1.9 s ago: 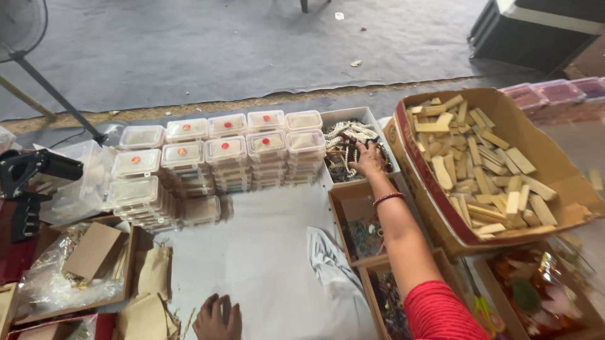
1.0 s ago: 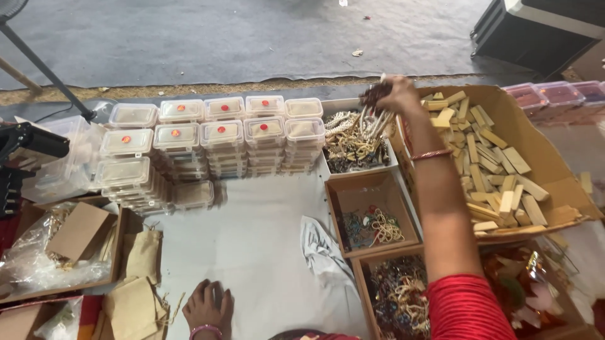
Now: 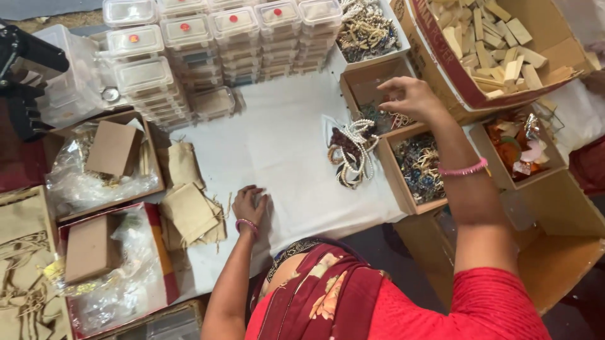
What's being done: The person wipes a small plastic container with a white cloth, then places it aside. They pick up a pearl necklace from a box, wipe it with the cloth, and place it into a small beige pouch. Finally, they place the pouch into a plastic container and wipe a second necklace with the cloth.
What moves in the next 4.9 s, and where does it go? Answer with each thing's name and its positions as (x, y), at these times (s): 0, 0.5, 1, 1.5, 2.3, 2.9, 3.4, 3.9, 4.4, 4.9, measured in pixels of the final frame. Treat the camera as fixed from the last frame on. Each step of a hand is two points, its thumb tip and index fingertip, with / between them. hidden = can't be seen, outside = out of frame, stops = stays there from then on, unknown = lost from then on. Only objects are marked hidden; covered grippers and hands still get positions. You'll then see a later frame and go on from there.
white pearl necklace: (357, 156) (354, 145) (379, 119) (322, 120) (298, 160) (291, 168) (286, 168) (276, 171) stops
white cloth: (333, 134) (333, 134) (333, 134) (333, 134) (363, 144) (378, 143) (341, 208) (365, 182) (353, 184) (353, 184)
bunch of dark and white bead necklaces: (351, 151) (351, 151) (351, 151) (351, 151) (351, 151) (351, 151) (340, 150) (355, 137) (351, 132) (360, 132)
left hand: (266, 197)/(262, 191) (263, 202)/(260, 197) (263, 202)/(258, 197) (263, 190)/(254, 185) (276, 201)/(262, 187) (251, 195)/(247, 183) (290, 161)/(297, 147) (248, 159)/(243, 145) (259, 174)/(248, 155) (259, 176)/(247, 158)
right hand: (381, 113)/(379, 95) (346, 170)/(349, 165) (391, 84)/(390, 83) (346, 55)/(350, 49) (369, 152)/(366, 149) (386, 145)/(382, 140) (333, 183)/(326, 170) (318, 200)/(315, 184) (345, 144)/(341, 132) (374, 110)/(365, 94)

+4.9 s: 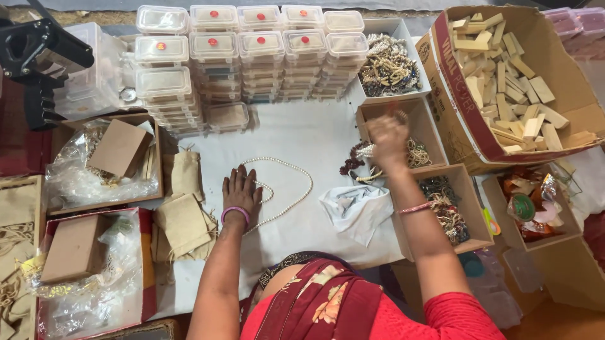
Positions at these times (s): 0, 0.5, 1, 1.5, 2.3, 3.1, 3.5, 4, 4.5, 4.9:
white pearl necklace: (279, 189) (279, 189) (279, 189) (280, 186) (308, 181) (295, 172) (319, 174) (295, 180) (291, 181) (296, 174)
white cloth: (356, 210) (356, 210) (356, 210) (356, 210) (365, 180) (354, 164) (272, 166) (342, 145) (302, 155) (328, 142)
bunch of dark and white bead necklaces: (366, 159) (374, 155) (388, 139) (393, 130) stops
left hand: (260, 189)/(252, 170) (260, 189)/(252, 170) (259, 188)/(250, 170) (260, 183)/(253, 170) (248, 175)/(253, 176) (261, 191)/(248, 175) (248, 192)/(243, 193) (246, 192)/(239, 195) (243, 189)/(238, 183) (247, 189)/(243, 185)
right hand: (383, 139)/(376, 122) (400, 116)/(396, 114) (355, 161)/(352, 160) (357, 181)/(356, 159) (356, 168)/(349, 170) (348, 177)/(341, 173) (271, 191)/(252, 184) (350, 168)/(345, 157) (299, 183)/(293, 172) (324, 163)/(318, 153)

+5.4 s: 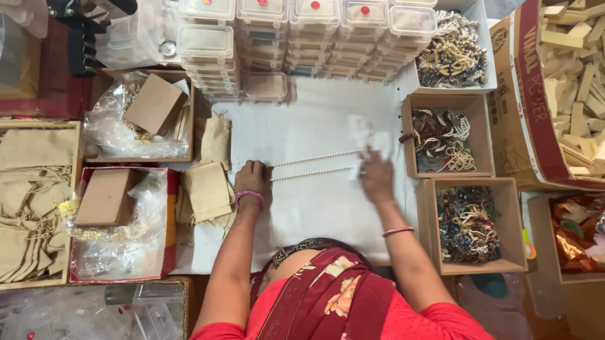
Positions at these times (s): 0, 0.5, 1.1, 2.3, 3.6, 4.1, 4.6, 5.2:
white pearl necklace: (315, 165) (333, 166) (316, 170) (346, 172) (328, 182) (319, 198) (317, 196) (323, 196)
white cloth: (362, 137) (283, 163) (374, 146) (280, 168) (309, 257) stops
left hand: (270, 168)/(263, 169) (270, 171)/(265, 169) (271, 173)/(266, 170) (273, 179)/(269, 171) (322, 178)/(319, 171) (296, 178)/(287, 173) (318, 198)/(315, 191) (324, 198)/(321, 192)
right hand: (362, 171)/(360, 156) (288, 190)/(279, 172) (379, 163)/(370, 153) (302, 189)/(287, 179) (337, 172)/(334, 167) (334, 204)/(332, 194) (327, 196)/(328, 191) (330, 197)/(332, 192)

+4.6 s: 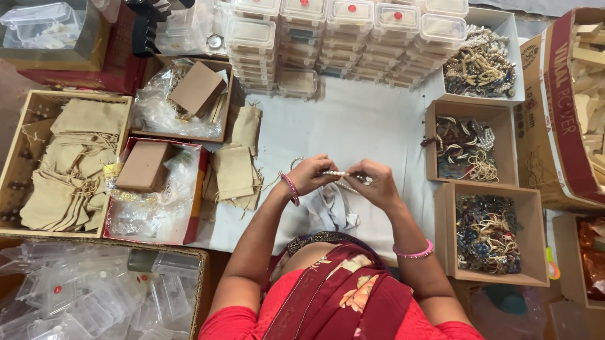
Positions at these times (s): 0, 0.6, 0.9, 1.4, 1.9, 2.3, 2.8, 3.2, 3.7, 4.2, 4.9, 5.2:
white pearl necklace: (337, 178) (343, 175) (345, 176) (344, 175) (364, 161) (348, 145) (355, 145) (338, 148) (352, 148) (354, 152) (348, 165) (369, 163)
white cloth: (329, 208) (329, 208) (329, 208) (329, 208) (329, 208) (316, 176) (311, 107) (398, 111) (310, 108) (426, 122) (407, 131) (345, 127)
left hand: (337, 179)/(335, 173) (344, 177)/(341, 172) (344, 179)/(343, 172) (335, 178)/(335, 172) (288, 154)/(288, 151) (297, 151)/(291, 140) (286, 153)/(284, 148) (287, 151)/(286, 147) (288, 155)/(285, 143) (302, 148)/(299, 138) (310, 164)/(305, 150) (323, 162)/(318, 153)
right hand: (347, 177)/(349, 172) (350, 178)/(353, 174) (350, 177)/(352, 172) (356, 173)/(357, 170) (463, 135)/(468, 134) (303, 210)/(295, 188) (297, 155)/(294, 138) (385, 152)/(388, 136) (310, 154)/(298, 141) (409, 153)/(410, 138) (401, 148)/(395, 145) (343, 166)/(333, 151)

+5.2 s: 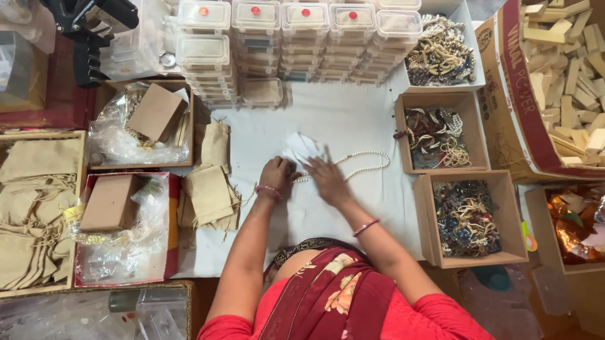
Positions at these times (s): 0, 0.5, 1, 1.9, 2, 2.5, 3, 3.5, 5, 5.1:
white pearl necklace: (342, 168) (323, 173) (317, 170) (333, 162) (331, 163) (322, 165) (317, 164) (329, 164) stops
white cloth: (302, 151) (329, 138) (355, 155) (271, 156) (288, 150) (344, 130) (354, 135) (280, 153) (381, 140) (353, 137)
left hand: (296, 174)/(291, 165) (290, 167)/(289, 161) (272, 166)/(273, 160) (265, 175)/(261, 174) (266, 169)/(259, 167) (265, 167)/(257, 166) (261, 170)/(258, 166) (262, 171)/(259, 166) (278, 176)/(277, 164) (283, 179)/(284, 164)
right hand: (317, 175)/(305, 162) (341, 168)/(327, 155) (364, 174)/(355, 167) (290, 181)/(275, 169) (304, 174)/(292, 164) (346, 160)/(338, 142) (342, 168)/(348, 147) (296, 175)/(275, 166) (384, 156)/(375, 151) (357, 159)/(345, 151)

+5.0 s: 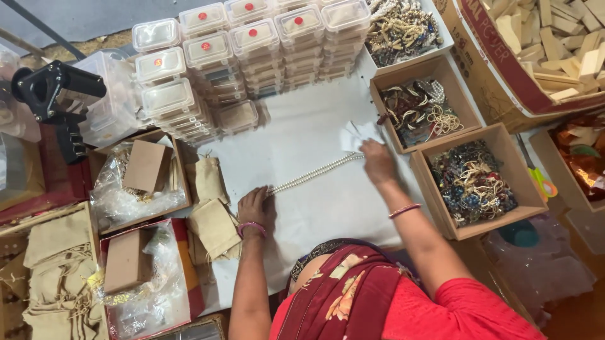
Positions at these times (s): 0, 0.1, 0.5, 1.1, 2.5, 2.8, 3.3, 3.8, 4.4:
white pearl necklace: (317, 173) (319, 171) (303, 177) (309, 178) (316, 177) (302, 182) (311, 188) (294, 186) (302, 193)
white cloth: (357, 138) (328, 143) (349, 146) (355, 148) (262, 179) (354, 133) (378, 173) stops
left hand: (270, 198)/(266, 187) (275, 199)/(272, 185) (249, 201)/(252, 192) (292, 185)/(291, 180) (250, 199)/(244, 191) (251, 196)/(247, 188) (273, 179)/(276, 174) (268, 169)/(283, 167) (282, 165)/(298, 177)
right hand: (368, 150)/(359, 148) (342, 160)/(329, 156) (362, 158)/(348, 156) (371, 159)/(359, 157) (278, 204)/(271, 185) (350, 163)/(354, 143) (334, 180)/(338, 160) (297, 160)/(296, 158) (299, 169)/(299, 171)

